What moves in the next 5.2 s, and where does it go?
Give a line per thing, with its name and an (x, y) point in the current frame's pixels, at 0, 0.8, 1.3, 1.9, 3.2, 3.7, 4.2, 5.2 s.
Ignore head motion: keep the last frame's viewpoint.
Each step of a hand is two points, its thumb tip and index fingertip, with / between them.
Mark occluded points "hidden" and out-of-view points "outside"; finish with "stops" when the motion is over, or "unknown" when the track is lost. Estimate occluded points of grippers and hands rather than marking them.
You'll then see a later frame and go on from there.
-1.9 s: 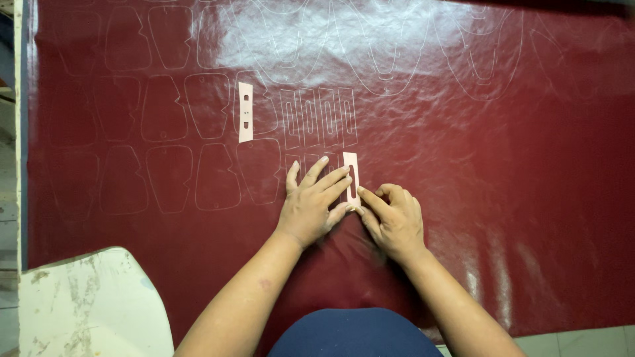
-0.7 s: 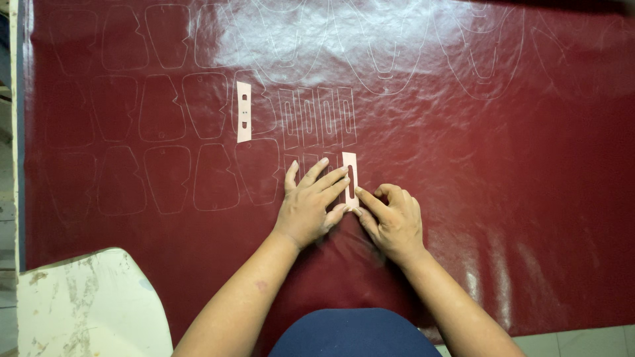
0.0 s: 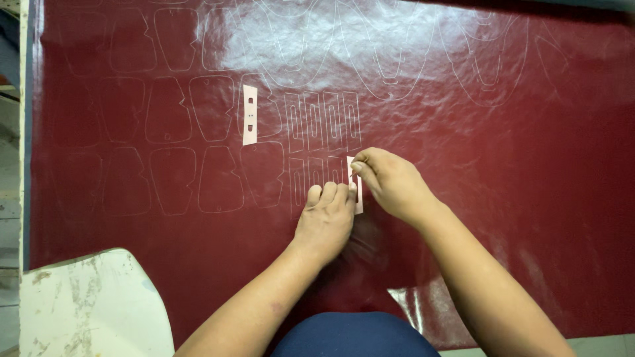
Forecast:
pink template with a long slot: (355, 184) (349, 188) (347, 192) (348, 198) (347, 198) stops
thin marking pen: (355, 163) (349, 156) (359, 202) (359, 227) (359, 197) (356, 203) (349, 193) (374, 212)
left hand: (350, 207)/(350, 189) (342, 212)/(345, 192) (343, 218)/(348, 196) (342, 223)/(343, 209) (346, 227)/(340, 183) (345, 227)/(341, 182) stops
right hand: (355, 167)/(358, 163) (350, 158)/(354, 154) (361, 205)/(365, 198) (360, 231)/(362, 225) (358, 198)/(358, 194) (358, 206)/(358, 201) (350, 200)/(353, 194) (373, 219)/(369, 204)

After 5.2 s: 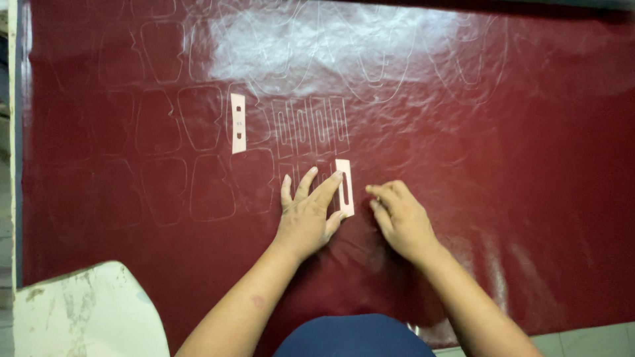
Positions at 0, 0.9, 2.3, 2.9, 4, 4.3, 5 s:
pink template with a long slot: (344, 187) (361, 131) (359, 128) stops
thin marking pen: (375, 198) hidden hidden hidden hidden hidden (370, 101)
left hand: (343, 217)/(339, 173) (358, 161)/(356, 126) (357, 159)/(354, 124) (356, 157)/(354, 123) (357, 154)/(354, 124) (357, 154)/(355, 127) (356, 155)/(357, 130)
right hand: (374, 205)/(370, 191) (367, 157)/(369, 138) (367, 155)/(367, 136) (365, 154)/(366, 135) (365, 154)/(365, 133) (364, 153)/(364, 133) (373, 106)/(374, 102)

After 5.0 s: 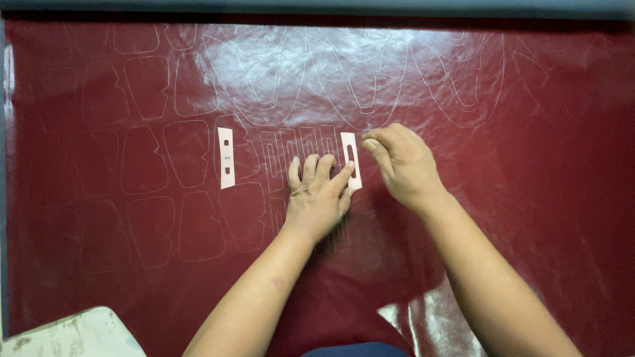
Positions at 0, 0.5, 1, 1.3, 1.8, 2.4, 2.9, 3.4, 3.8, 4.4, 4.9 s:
thin marking pen: (365, 138) (345, 139) (341, 124) (348, 124) (360, 164) (357, 185) (350, 167) (359, 164) (352, 159) (352, 146) (382, 191)
left hand: (352, 191)/(352, 165) (350, 189)/(349, 165) (348, 185)/(349, 162) (348, 185)/(348, 162) (348, 187)/(346, 170) (332, 185)/(345, 167) (345, 187)/(344, 158) (345, 188)/(342, 152) (343, 187)/(344, 171) (345, 187)/(339, 175) (348, 189)/(347, 159)
right hand: (368, 144)/(369, 139) (343, 141)/(347, 139) (340, 125)/(344, 119) (348, 124)/(352, 120) (360, 164)/(363, 161) (355, 191)/(357, 184) (350, 170)/(352, 163) (356, 165)/(359, 162) (351, 164)/(355, 159) (351, 148)/(353, 143) (377, 193)/(378, 174)

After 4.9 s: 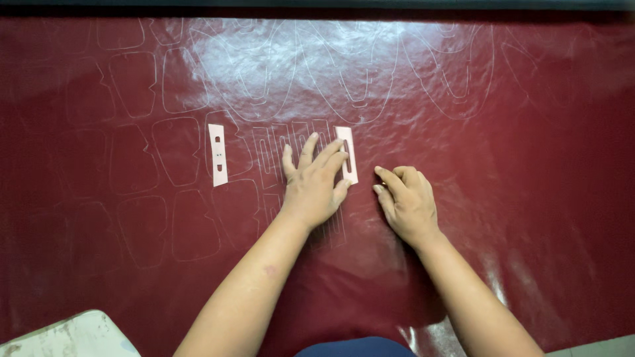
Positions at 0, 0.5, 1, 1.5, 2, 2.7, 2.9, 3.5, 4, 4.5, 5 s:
pink template with a long slot: (347, 155) (365, 155) stops
thin marking pen: (382, 185) (380, 183) (381, 183) (381, 183) (380, 182) (377, 134) (367, 133) (360, 114) (371, 120) (377, 127) (383, 175)
left hand: (347, 185)/(345, 154) (366, 184)/(363, 155) (367, 186)/(363, 153) (368, 187)/(361, 154) (368, 184)/(362, 154) (366, 185)/(363, 157) (366, 185)/(363, 158) (365, 182)/(362, 156) (368, 181)/(366, 165) (367, 182)/(366, 164) (365, 183)/(362, 167)
right hand: (376, 188)/(378, 169) (375, 186)/(376, 169) (376, 186)/(376, 168) (375, 186)/(375, 169) (375, 186)/(375, 169) (379, 132)/(381, 127) (367, 134)/(369, 131) (360, 115)/(362, 111) (372, 118)/(376, 115) (380, 128)/(383, 124) (386, 175)/(388, 172)

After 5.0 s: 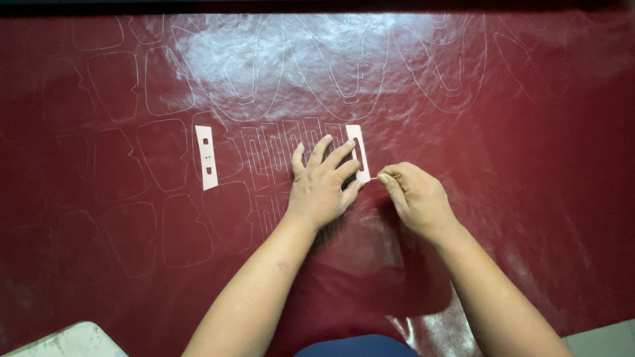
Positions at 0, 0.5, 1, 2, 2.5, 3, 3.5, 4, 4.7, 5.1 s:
pink template with a long slot: (358, 154) (359, 154) (358, 153) (359, 153) (358, 153) (358, 152) (361, 154) (364, 155) (382, 153) (384, 152)
thin marking pen: (379, 178) (376, 179) (368, 174) (370, 159) (367, 140) (368, 137) (471, 216) (478, 223) stops
left hand: (361, 185)/(357, 169) (349, 183)/(356, 169) (359, 185)/(352, 172) (360, 184)/(350, 140) (362, 184)/(351, 139) (361, 184)/(349, 139) (362, 185)/(359, 149) (365, 185)/(359, 153) (385, 184)/(380, 154) (389, 184)/(381, 155)
right hand: (381, 177)/(384, 174) (379, 181)/(381, 177) (366, 179)/(369, 170) (374, 160)/(374, 156) (366, 143)/(370, 138) (369, 138)/(369, 137) (471, 221)/(466, 202) (476, 226)/(479, 207) stops

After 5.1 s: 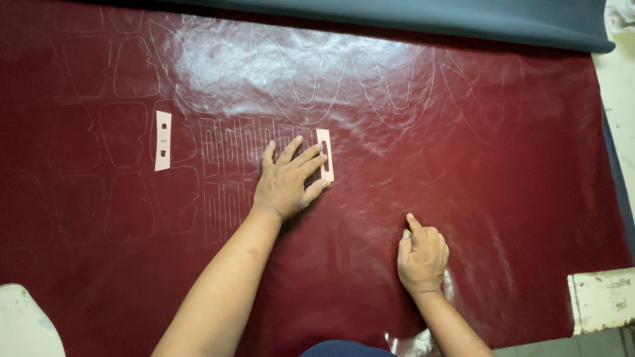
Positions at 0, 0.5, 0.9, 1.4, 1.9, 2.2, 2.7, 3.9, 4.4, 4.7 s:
thin marking pen: (408, 229) (407, 232) (380, 218) (339, 176) (338, 179) (339, 179) (338, 179) (321, 146) (321, 125) (322, 125)
left hand: (327, 184)/(324, 158) (326, 186)/(318, 142) (324, 186)/(319, 145) (324, 185)/(319, 145) (307, 178)/(319, 145) (322, 184)/(318, 145) (322, 184)/(324, 159) stops
right hand: (405, 234)/(408, 217) (405, 235)/(408, 217) (381, 220)/(380, 210) (336, 179)/(332, 160) (332, 183)/(332, 161) (332, 183)/(331, 160) (331, 183)/(331, 161) (318, 145)/(323, 143) (320, 126)/(322, 122) (321, 128)/(323, 124)

